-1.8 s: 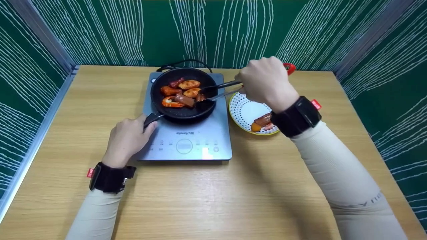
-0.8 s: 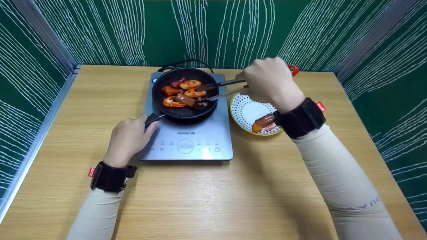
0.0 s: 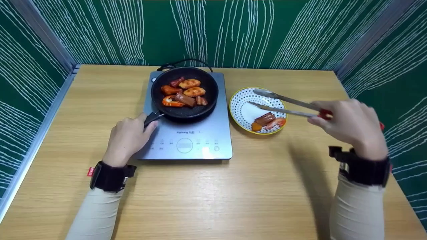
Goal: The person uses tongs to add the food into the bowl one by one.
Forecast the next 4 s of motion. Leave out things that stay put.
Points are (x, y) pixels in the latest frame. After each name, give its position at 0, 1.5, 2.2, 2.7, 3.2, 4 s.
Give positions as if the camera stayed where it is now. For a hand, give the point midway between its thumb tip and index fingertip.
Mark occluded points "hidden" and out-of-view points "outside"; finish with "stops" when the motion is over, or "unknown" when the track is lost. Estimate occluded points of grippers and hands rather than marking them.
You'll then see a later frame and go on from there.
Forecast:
metal tongs with red handle: (312, 112) (311, 123) (310, 122) (310, 124) (305, 122) (306, 122)
long brown meat piece: (265, 119) (260, 111) (259, 110) (257, 112) (257, 111) (259, 109)
right hand: (315, 113) (316, 125) stops

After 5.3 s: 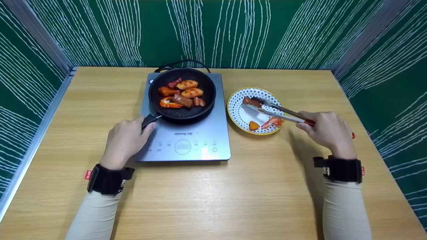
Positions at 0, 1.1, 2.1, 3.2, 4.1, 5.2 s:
metal tongs with red handle: (298, 119) (258, 108) (222, 105) (297, 118) (310, 133) (300, 127)
long brown meat piece: (252, 103) (207, 95) (174, 109) stops
orange food chunk: (254, 125) (254, 125) (254, 125) (254, 125) (254, 125) (249, 116)
right hand: (305, 120) (269, 109) (230, 105) (300, 119) (315, 134) (304, 129)

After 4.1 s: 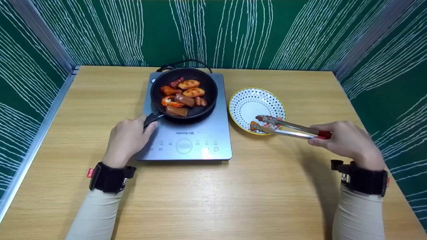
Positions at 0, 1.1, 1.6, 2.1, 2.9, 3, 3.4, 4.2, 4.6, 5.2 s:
metal tongs with red handle: (311, 133) (301, 128) (301, 128) (301, 127) (297, 122) (295, 121) (285, 118) (249, 98) (241, 90) (238, 87)
orange food chunk: (254, 125) (251, 116) (251, 116) (251, 115) (245, 108) (243, 107) (232, 102) (196, 103) (193, 105) (192, 107)
right hand: (316, 134) (305, 129) (306, 129) (305, 129) (303, 123) (302, 121) (294, 119) (256, 101) (250, 96) (248, 94)

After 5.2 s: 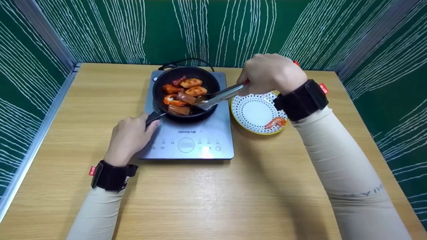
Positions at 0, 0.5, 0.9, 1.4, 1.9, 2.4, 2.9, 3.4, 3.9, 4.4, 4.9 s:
metal tongs with red handle: (242, 87) (237, 90) (246, 82) (318, 103) (335, 116) (314, 112) (317, 108) (312, 112) (306, 106) (260, 81) (238, 82)
pink shrimp: (276, 123) (276, 123) (276, 123) (276, 123) (276, 123) (262, 117) (261, 118) (261, 117) (255, 107) (211, 89) (210, 96)
right hand: (252, 94) (253, 96) (257, 93) (321, 109) (336, 120) (319, 115) (319, 111) (315, 116) (310, 108) (266, 84) (257, 80)

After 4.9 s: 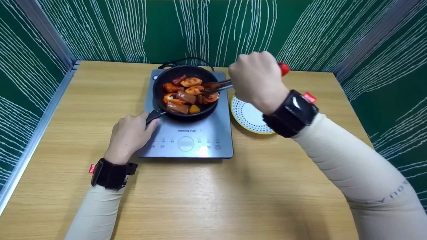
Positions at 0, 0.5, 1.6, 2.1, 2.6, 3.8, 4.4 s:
metal tongs with red handle: (239, 81) (235, 87) (237, 86) (249, 85) (290, 95) (286, 119) (285, 119)
pink shrimp: (211, 95) (206, 100) stops
right hand: (258, 80) (249, 87) (253, 87) (260, 90) (295, 99) (292, 117) (292, 117)

